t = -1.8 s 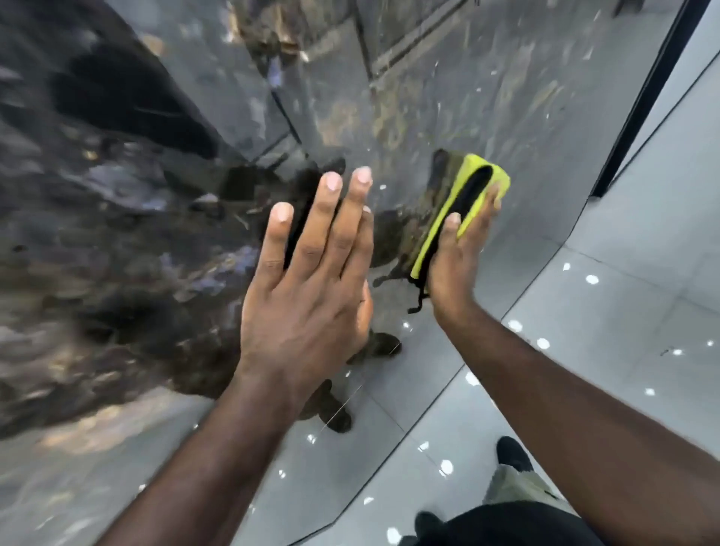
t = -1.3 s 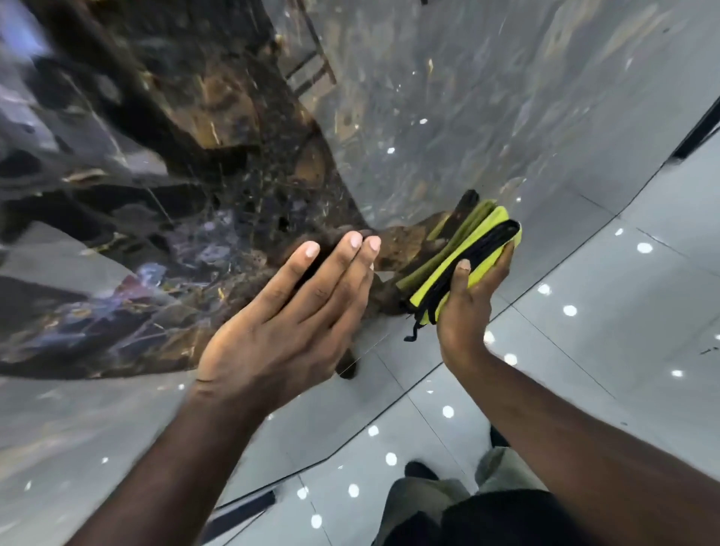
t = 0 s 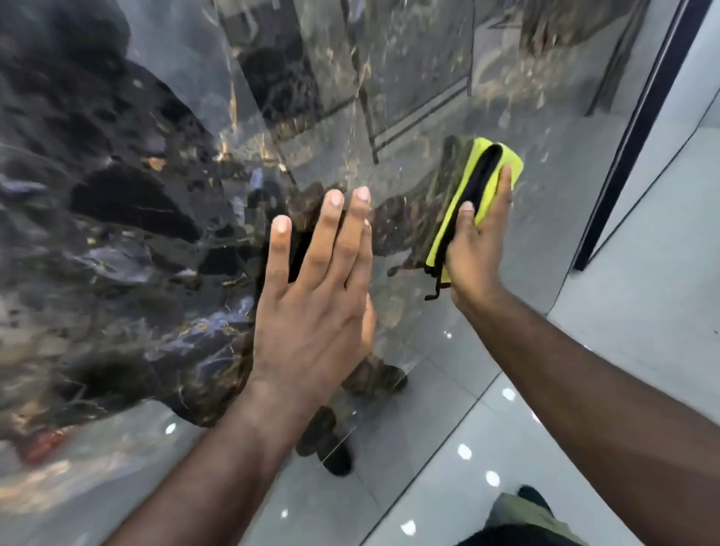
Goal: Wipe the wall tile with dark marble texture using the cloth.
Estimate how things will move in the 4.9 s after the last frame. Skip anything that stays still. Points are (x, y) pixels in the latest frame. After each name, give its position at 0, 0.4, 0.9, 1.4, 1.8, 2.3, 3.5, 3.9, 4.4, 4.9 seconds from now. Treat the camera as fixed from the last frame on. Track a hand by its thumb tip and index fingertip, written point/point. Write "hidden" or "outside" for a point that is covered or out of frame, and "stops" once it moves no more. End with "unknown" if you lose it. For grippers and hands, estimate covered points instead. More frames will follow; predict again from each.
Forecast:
yellow cloth with black trim: (472, 205) (491, 185) (478, 293) (479, 309) (493, 255) (523, 157) (510, 266) (527, 244) (553, 113) (578, 115)
left hand: (355, 281)/(357, 208) (403, 237)/(409, 165) (429, 275)/(446, 227) (427, 280)/(440, 232) (425, 266)/(443, 218) (433, 213)/(446, 155) (480, 226)/(496, 182) (490, 220)/(499, 180) (498, 176)/(507, 125) (511, 158)/(524, 103)
right hand: (461, 200)/(493, 169) (480, 180)/(516, 145) (479, 281)/(502, 273) (485, 297)/(506, 290) (500, 246)/(525, 234) (523, 157)/(551, 125) (515, 263)/(533, 258) (527, 233)/(552, 226) (562, 127)/(584, 97) (578, 107)/(610, 85)

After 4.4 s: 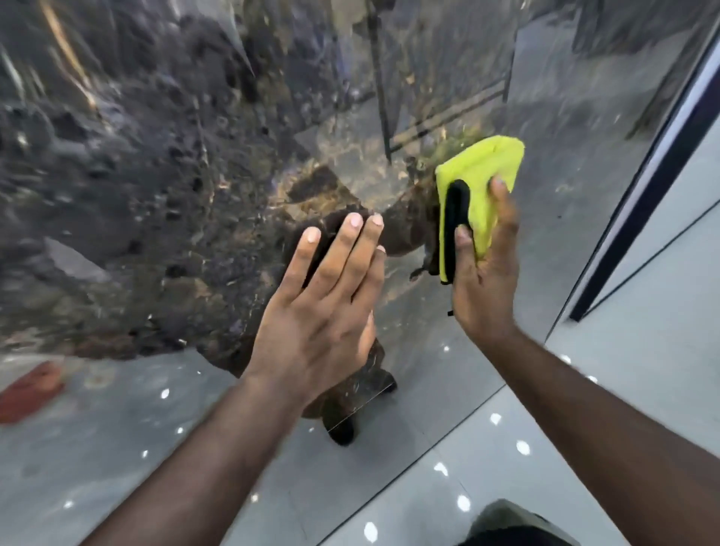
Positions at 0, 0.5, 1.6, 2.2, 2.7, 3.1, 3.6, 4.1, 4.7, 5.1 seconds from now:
yellow cloth with black trim: (474, 205) (509, 209) (490, 317) (524, 228) (569, 182) (563, 201) (529, 286) (539, 279) (609, 175) (625, 118)
left hand: (360, 295)/(372, 235) (382, 272)/(398, 210) (422, 288)/(447, 239) (437, 272)/(458, 209) (455, 236)/(476, 167) (482, 225)/(511, 163) (496, 246)/(523, 199) (500, 247)/(521, 203) (531, 192)/(552, 140) (543, 180)/(573, 126)
right hand: (480, 225)/(514, 190) (507, 202)/(555, 177) (495, 312)/(520, 304) (527, 227)/(560, 208) (566, 177)/(605, 152) (561, 202)/(596, 181) (532, 278)/(553, 273) (548, 272)/(568, 265) (613, 160)/(644, 151) (615, 140)/(654, 101)

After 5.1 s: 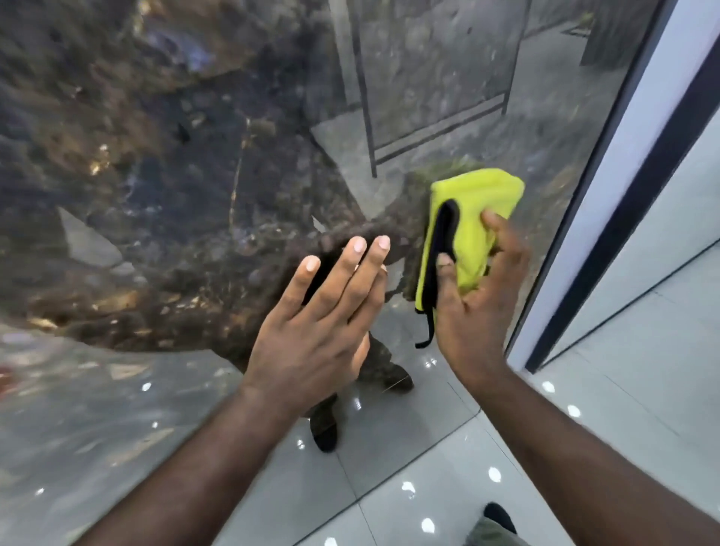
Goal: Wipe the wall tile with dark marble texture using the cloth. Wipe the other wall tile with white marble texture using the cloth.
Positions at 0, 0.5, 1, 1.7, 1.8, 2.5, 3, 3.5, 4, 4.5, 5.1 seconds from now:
yellow cloth with black trim: (464, 234) (473, 323) (466, 349) (534, 250) (536, 215) (526, 265) (507, 321) (524, 294) (577, 195) (583, 154) hidden
left hand: (351, 308)/(373, 253) (389, 320)/(420, 274) (400, 320)/(416, 276) (416, 287)/(440, 225) (422, 270)/(447, 204) (466, 282)/(492, 236) (465, 285)/(487, 244) (466, 285)/(488, 245) (456, 239)/(487, 176) (452, 193)/(465, 124) outside
right hand: (453, 259)/(495, 219) (470, 320)/(501, 310) (469, 340)/(495, 336) (542, 226)/(572, 216) (539, 206)/(575, 184) (530, 270)/(562, 253) (509, 322)/(531, 317) (533, 291)/(552, 287) (580, 177)/(615, 163) (588, 122)/(638, 103) unknown

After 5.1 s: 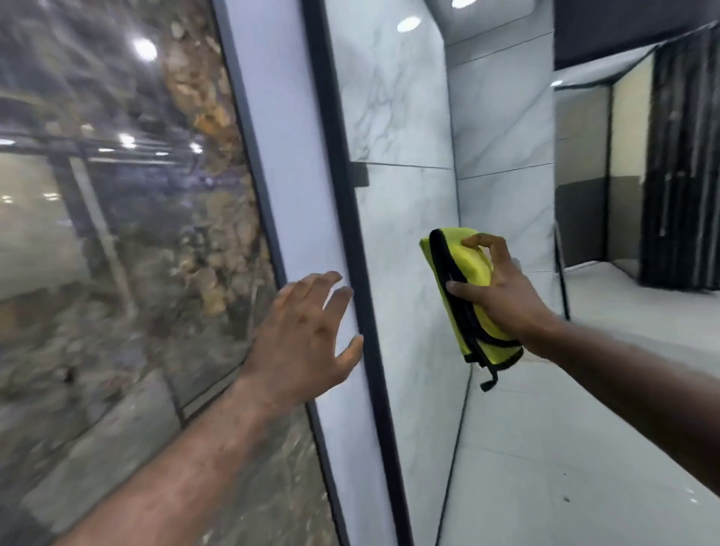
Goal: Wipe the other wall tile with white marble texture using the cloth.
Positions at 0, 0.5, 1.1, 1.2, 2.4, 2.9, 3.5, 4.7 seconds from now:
yellow cloth with black trim: (470, 295) (587, 237) (439, 211) (425, 205) (370, 204) (370, 203) (369, 213) (389, 197)
left hand: (351, 340)/(336, 300) (489, 254)/(476, 223) (397, 215)/(383, 189) (383, 211)/(369, 186) (346, 203)/(334, 178) (345, 205)/(334, 178) (346, 205)/(335, 178) (349, 200)/(333, 177)
right hand: (445, 287)/(460, 248) (578, 215)/(576, 196) (427, 207)/(433, 178) (414, 202)/(419, 174) (362, 208)/(361, 186) (364, 205)/(362, 181) (360, 218)/(360, 190) (384, 197)/(383, 173)

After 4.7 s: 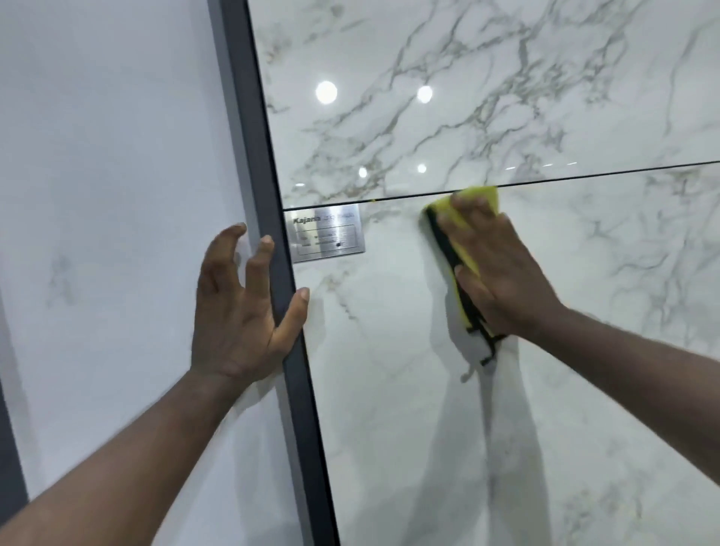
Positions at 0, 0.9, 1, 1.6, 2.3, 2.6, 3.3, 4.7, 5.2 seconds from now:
yellow cloth with black trim: (471, 261) (503, 255) (518, 252) (557, 247) (601, 235) (614, 236) (667, 208) outside outside
left hand: (296, 283)/(257, 236) (399, 265)/(382, 197) (401, 266)/(382, 198) (454, 246)/(429, 192) (512, 248)/(504, 193) (513, 248)/(505, 193) (566, 229)/(541, 182) (624, 229)/(608, 182) (694, 216)/(668, 175)
right hand: (462, 260)/(450, 207) (489, 265)/(485, 221) (507, 258)/(501, 215) (539, 262)/(534, 220) (588, 244)/(591, 203) (593, 237)/(604, 194) (634, 209)/(649, 166) outside outside

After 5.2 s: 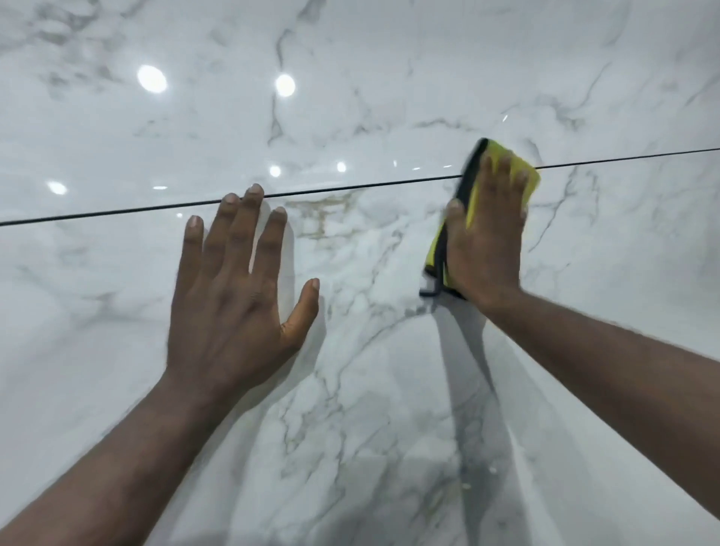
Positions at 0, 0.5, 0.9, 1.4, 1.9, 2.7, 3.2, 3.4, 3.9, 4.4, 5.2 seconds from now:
yellow cloth with black trim: (478, 220) (470, 243) (477, 256) (510, 239) (591, 203) (591, 221) (629, 225) (644, 207) (673, 214) outside outside
left hand: (303, 275)/(262, 208) (388, 261)/(353, 194) (393, 262)/(356, 195) (396, 260)/(354, 193) (496, 240)/(474, 171) (519, 247)/(499, 187) (523, 245)/(493, 202) (562, 234)/(538, 188) (646, 216)/(634, 166) (649, 223)/(641, 175) (650, 224)/(642, 176)
right hand: (455, 204)/(486, 155) (468, 247)/(461, 198) (480, 272)/(461, 236) (508, 252)/(490, 217) (559, 214)/(567, 162) (586, 244)/(579, 201) (628, 241)/(622, 190) (630, 217)/(629, 165) (676, 232)/(670, 186) (718, 200)/outside outside

